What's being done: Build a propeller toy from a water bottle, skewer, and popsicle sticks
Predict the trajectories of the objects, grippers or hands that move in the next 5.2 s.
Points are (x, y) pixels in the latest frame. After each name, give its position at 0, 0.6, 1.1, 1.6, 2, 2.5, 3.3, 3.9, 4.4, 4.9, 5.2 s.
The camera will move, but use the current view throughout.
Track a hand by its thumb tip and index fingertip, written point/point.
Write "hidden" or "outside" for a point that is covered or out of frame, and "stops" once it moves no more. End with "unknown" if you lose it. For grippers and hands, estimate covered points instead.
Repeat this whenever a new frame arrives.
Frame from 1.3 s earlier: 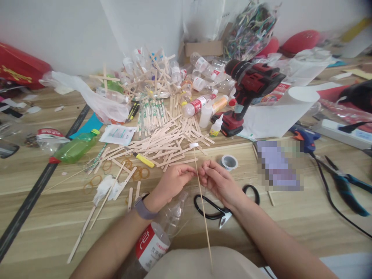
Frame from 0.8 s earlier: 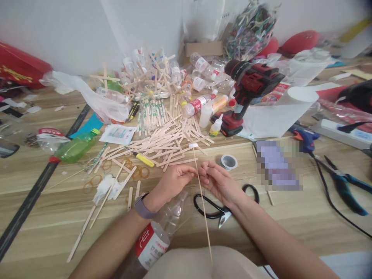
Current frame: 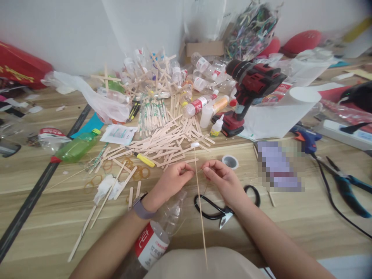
thin string: (201, 171) (199, 172) (198, 170) (196, 168) (196, 168) (197, 172) (194, 172) stops
right hand: (203, 167)/(203, 170) (201, 173)/(200, 175) (200, 169)/(199, 171) (199, 169)/(195, 171) (198, 169)/(194, 171) (201, 170)/(200, 175) (196, 173)/(193, 175) (197, 172)/(198, 178) (197, 172)/(197, 176) (198, 174)/(199, 179) (197, 174)/(197, 180)

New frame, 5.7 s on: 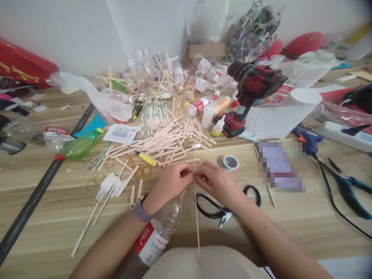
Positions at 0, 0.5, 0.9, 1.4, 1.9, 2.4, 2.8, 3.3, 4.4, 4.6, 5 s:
left hand: (190, 176)/(189, 181) (190, 174)/(192, 178) (193, 175)/(193, 179) (194, 174)/(192, 180) (196, 172)/(191, 178) (188, 174)/(189, 177) (190, 170)/(191, 173) (188, 171)/(188, 174) stops
right hand: (197, 175)/(198, 182) (198, 172)/(191, 172) (199, 173)/(197, 177) (200, 175)/(196, 178) (198, 175)/(193, 177) (202, 170)/(197, 172) (198, 170)/(192, 169) (198, 169)/(192, 169) (194, 165)/(193, 171) (195, 163)/(193, 169) (192, 167)/(191, 170)

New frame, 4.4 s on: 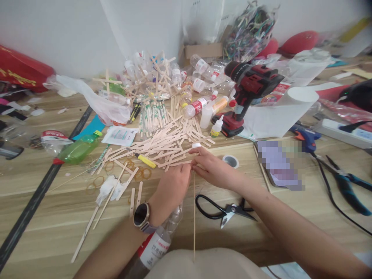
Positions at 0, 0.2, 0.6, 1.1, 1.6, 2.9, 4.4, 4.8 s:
wooden skewer with white cap and popsicle-stick propeller: (195, 177) (194, 177) (193, 177) (194, 176) (193, 176) (193, 176) (191, 166) (190, 167)
left hand: (186, 171)/(187, 174) (186, 172)/(187, 175) (186, 171)/(187, 174) (187, 171)/(187, 174) (187, 172)/(188, 175) (187, 171)/(188, 174) (191, 166)/(191, 168) (190, 165)/(190, 167)
right hand: (194, 165)/(192, 172) (195, 164)/(193, 170) (192, 167)/(191, 171) (194, 163)/(192, 167) (195, 165)/(191, 167) (193, 166)/(191, 169) (191, 159)/(187, 163) (194, 169)/(197, 175)

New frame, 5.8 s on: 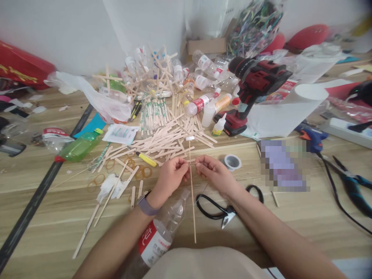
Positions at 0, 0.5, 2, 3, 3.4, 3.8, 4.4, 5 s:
thin string: (194, 163) (194, 163) (196, 168) (195, 168) (196, 170) (196, 171) (195, 171) (193, 172)
left hand: (188, 166)/(189, 169) (189, 164)/(189, 165) (193, 170)/(190, 171) (189, 175)/(193, 170) (186, 176)/(191, 178) (189, 175)/(192, 177) (186, 170)/(190, 172) (190, 170)/(189, 177)
right hand: (195, 163)/(195, 166) (195, 163)/(197, 167) (198, 162)/(200, 175) (201, 161)/(203, 170) (198, 163)/(203, 173) (198, 163)/(203, 175) (197, 166)/(199, 175) (196, 168)/(198, 176)

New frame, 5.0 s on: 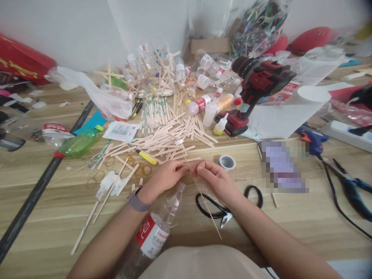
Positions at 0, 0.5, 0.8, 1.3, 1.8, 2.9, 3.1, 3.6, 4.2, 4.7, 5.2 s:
wooden skewer with white cap and popsicle-stick propeller: (190, 170) (188, 161) (181, 155) (141, 131) (127, 124) (196, 163) (195, 164) (196, 167) stops
clear water bottle with red label, no cap: (153, 235) (155, 225) stops
thin string: (193, 170) (190, 170) (188, 162) (182, 172) hidden (202, 185) (201, 183) (194, 174) (194, 175) (195, 171) (196, 170)
left hand: (190, 169)/(189, 176) (195, 166)/(192, 170) (186, 154)/(183, 159) (153, 134)/(151, 137) (143, 129)/(140, 127) (188, 168)/(194, 166) (186, 167)/(190, 162) (191, 170)/(189, 168) (191, 168)/(192, 167) (191, 168)/(192, 171) (190, 172)/(193, 175)
right hand: (197, 167)/(199, 175) (195, 180)/(199, 188) (199, 168)/(194, 169) (191, 177)/(194, 187) (188, 202)/(206, 208) (207, 157)/(204, 154) (200, 164)/(197, 157) (193, 170)/(192, 174) (195, 172)/(196, 176) (200, 173)/(197, 177) (200, 171)/(196, 174)

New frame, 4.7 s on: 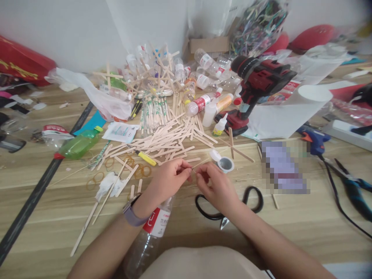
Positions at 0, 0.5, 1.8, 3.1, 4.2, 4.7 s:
wooden skewer with white cap and popsicle-stick propeller: (193, 167) (193, 169) (199, 173) (195, 171) (193, 168) (193, 169)
left hand: (190, 169)/(192, 172) (189, 173)/(192, 176) (196, 174)/(193, 185) (197, 172)/(195, 182) (192, 172)/(195, 172) (192, 172)/(196, 172)
right hand: (199, 174)/(196, 178) (200, 172)/(195, 175) (198, 169)/(193, 163) (197, 168)/(196, 174) stops

